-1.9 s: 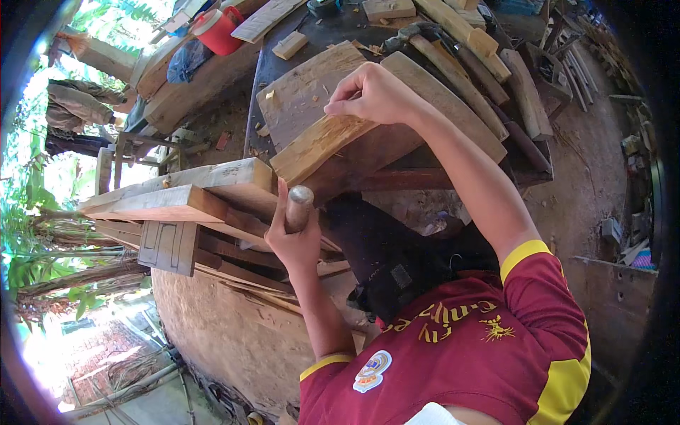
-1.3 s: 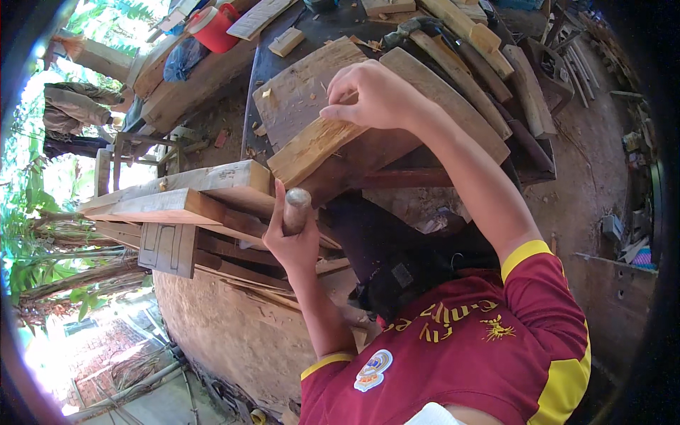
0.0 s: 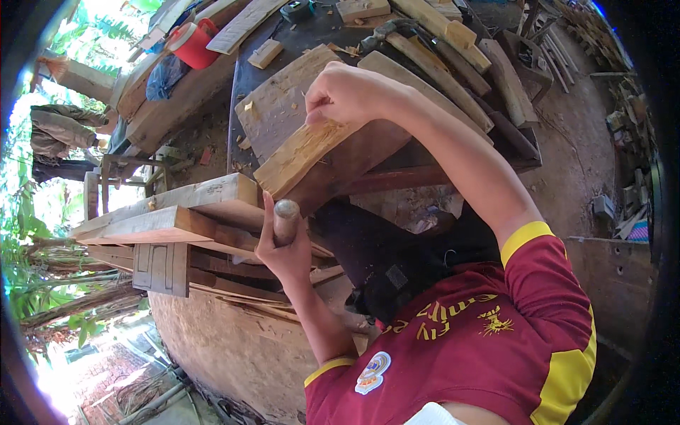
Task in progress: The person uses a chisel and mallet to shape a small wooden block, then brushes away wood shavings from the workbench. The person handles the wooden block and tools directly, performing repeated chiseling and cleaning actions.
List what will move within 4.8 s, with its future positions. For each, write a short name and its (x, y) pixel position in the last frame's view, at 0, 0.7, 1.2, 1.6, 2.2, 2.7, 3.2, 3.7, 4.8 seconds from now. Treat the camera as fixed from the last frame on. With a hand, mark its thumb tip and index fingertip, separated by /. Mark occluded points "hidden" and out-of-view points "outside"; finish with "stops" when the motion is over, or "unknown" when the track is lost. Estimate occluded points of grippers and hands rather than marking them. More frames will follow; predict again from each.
wooden-handled chisel: (285, 227) (286, 224) (285, 226) (284, 225) (284, 226) (330, 240) (337, 273) (340, 274) (415, 209)
small chiseled wooden block: (305, 154) (305, 154) (305, 154) (305, 154) (305, 154) (308, 144) (308, 141) (331, 140) (325, 176)
long curved wooden piece (mallet): (430, 91) (430, 91) (430, 91) (430, 91) (430, 91) (430, 91) (430, 91) (430, 91) (412, 101)
clump of wood shavings: hidden hidden hidden (332, 112) (336, 88) (340, 83) stops
left hand: (295, 216)/(264, 192) (296, 213)/(265, 190) (295, 215)/(263, 191) (294, 214)/(264, 190) (293, 214)/(261, 192) (335, 234)/(313, 207) (356, 263)/(343, 239) (366, 266)/(358, 242) (456, 219)/(471, 181)
right hand: (314, 118)/(316, 113) (341, 118)/(339, 113) (326, 111)/(327, 99) (333, 114)/(333, 112) (360, 108)/(359, 56) (306, 154)/(351, 90) (281, 143)/(315, 74) (363, 164)/(350, 98) (435, 131)/(437, 86)

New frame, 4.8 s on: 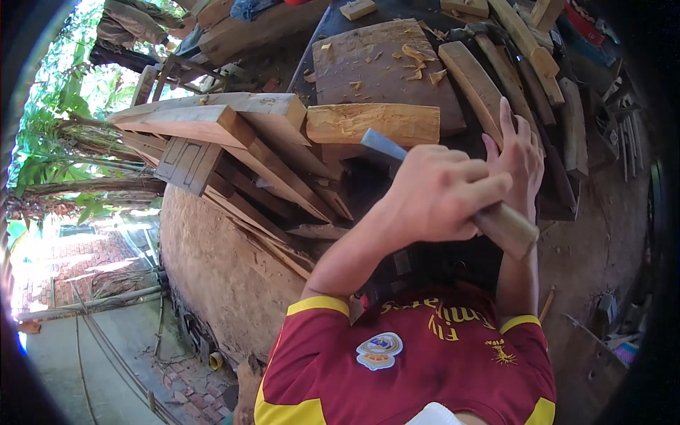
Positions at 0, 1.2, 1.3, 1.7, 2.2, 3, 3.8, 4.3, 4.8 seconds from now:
wooden-handled chisel: (443, 189) (435, 152) (433, 150) (396, 223) (390, 174) (384, 136) (459, 136) (442, 127) (435, 114)
small chiseled wooden block: (373, 124) (363, 125) (357, 127) (368, 137) (375, 124) (372, 117) (378, 114) (370, 116) (363, 119)
long curved wooden piece (mallet): (478, 96) (596, 183) (603, 224) (600, 206) (589, 207) (588, 215) (590, 222) (587, 217) (623, 237)
left hand: (477, 218)/(505, 185) (457, 171)/(473, 138) (455, 165)/(470, 132) (421, 229)/(441, 185) (416, 164)/(417, 129) (437, 124)/(415, 99) (482, 150)/(485, 128) (468, 138)/(464, 117) (467, 123)/(456, 106)
right hand: (491, 137)/(506, 96) (551, 226)/(586, 205) (572, 228)/(607, 222) (551, 218)/(594, 220) (540, 223)/(585, 221) (544, 226)/(582, 228) (543, 235)/(581, 233) (538, 234)/(579, 228) (588, 213)/(620, 229)

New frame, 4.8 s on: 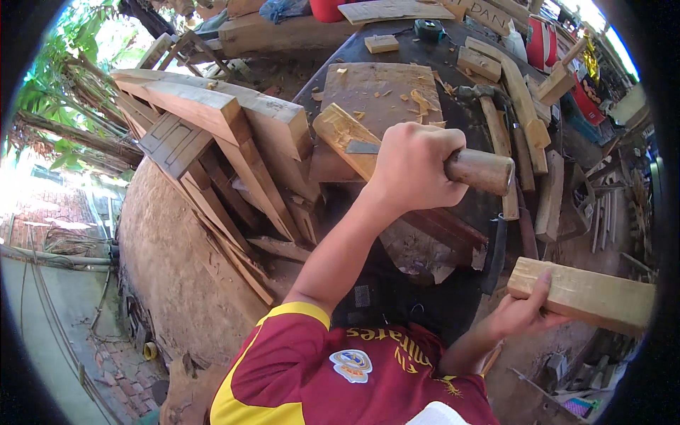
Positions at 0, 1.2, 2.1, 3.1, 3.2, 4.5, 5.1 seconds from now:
wooden-handled chisel: (427, 160) (302, 373) (231, 337) (281, 367) (280, 370) (416, 237) (426, 180)
long curved wooden piece (mallet): (582, 295) (481, 168) (485, 160) (469, 156) stops
left hand: (454, 174)/(449, 157) (297, 400)/(324, 413) (236, 348)/(237, 369) (272, 391)/(310, 397) (270, 393)/(305, 401) (439, 266)/(470, 247) (452, 196)/(462, 181)
right hand: (550, 272)/(580, 289) (474, 226)/(502, 178) (485, 214)/(505, 165) (465, 189)/(487, 158) (461, 181)/(486, 156) (464, 201)/(499, 174) (469, 206)/(495, 175)

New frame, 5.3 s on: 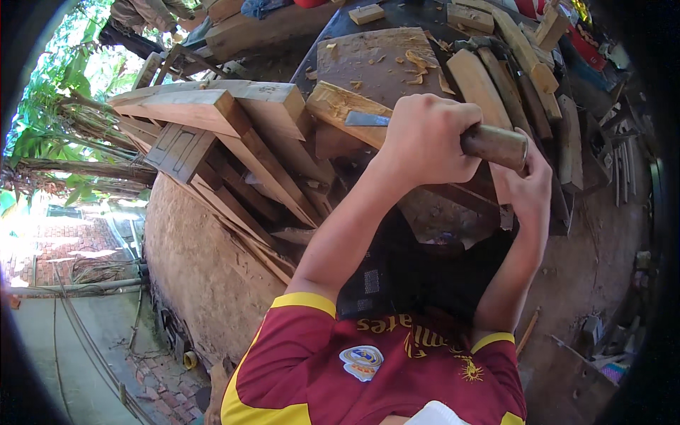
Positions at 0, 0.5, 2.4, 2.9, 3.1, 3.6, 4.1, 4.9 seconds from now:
wooden-handled chisel: (436, 133) (385, 183) (440, 125) (421, 183) (349, 193) (348, 150) (326, 139) (325, 156)
small chiseled wooden block: (361, 119) (369, 119) (362, 120) (359, 123) (363, 122) (376, 99) (381, 99) (371, 102)
long curved wooden piece (mallet): (489, 115) (508, 163) (577, 226) (580, 227) (575, 222) (572, 218) (564, 211) (559, 207)
left hand: (467, 147)/(467, 129) (420, 199)/(446, 160) (477, 136)/(465, 118) (456, 187)/(450, 167) (410, 186)/(387, 157) (389, 137)/(378, 104) (367, 122)/(352, 97) (342, 143)/(347, 108)
right hand: (498, 154)/(515, 129) (516, 200)/(515, 165) (553, 248)/(586, 206) (564, 239)/(587, 217) (557, 234)/(579, 211) (551, 232)/(572, 211) (544, 225)/(565, 205) (540, 223)/(562, 202)

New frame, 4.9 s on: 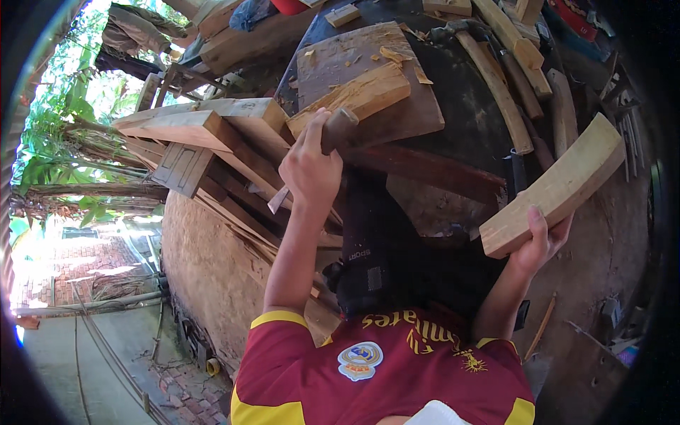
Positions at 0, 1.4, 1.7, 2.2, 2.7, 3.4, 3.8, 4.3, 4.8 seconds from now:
wooden-handled chisel: (312, 159) (354, 147) (414, 87) (408, 79) (415, 77) (416, 91) (411, 71) (409, 82) (403, 81)
long curved wooden piece (mallet): (558, 189) (549, 186) (554, 191) (554, 190) (554, 190) (566, 196) (606, 200) (561, 128) (533, 108)
left hand: (328, 145)/(327, 111) (381, 143)/(382, 109) (458, 87)/(444, 69) (451, 74)/(436, 59) (457, 67)/(441, 53) (457, 91)/(442, 81) (444, 64)/(428, 53) (449, 82)/(434, 68) (446, 79)/(431, 66)
right hand: (538, 207)/(561, 183) (529, 210)/(551, 178) (537, 212)/(558, 180) (538, 214)/(557, 178) (538, 216)/(555, 179) (566, 218)/(568, 177) (602, 180)/(614, 188) (531, 140)/(584, 128) (520, 147)/(563, 115)

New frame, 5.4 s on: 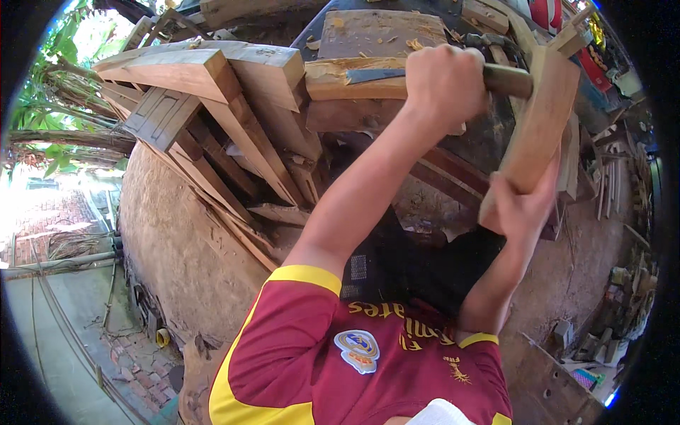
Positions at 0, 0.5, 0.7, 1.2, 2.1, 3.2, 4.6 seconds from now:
wooden-handled chisel: (439, 76) (432, 74) (433, 74) (433, 69) (432, 71) (337, 96) (523, 138)
small chiseled wooden block: (369, 79) (369, 79) (369, 79) (369, 79) (369, 79) (374, 98) (389, 87)
long curved wooden piece (mallet): (533, 136) (551, 177) (563, 173) (523, 132) (533, 132) (526, 129) (526, 129)
left hand: (476, 87)/(466, 71) (467, 81)/(462, 73) (470, 82)/(461, 71) (472, 80)/(459, 64) (469, 77)/(459, 64) (397, 63)/(367, 69) (452, 142)/(447, 101)
right hand: (517, 169)/(565, 147) (530, 181)/(568, 168) (541, 169)/(573, 165) (508, 157)/(537, 123) (515, 156)/(544, 126) (396, 143)/(413, 93) (528, 146)/(529, 151)

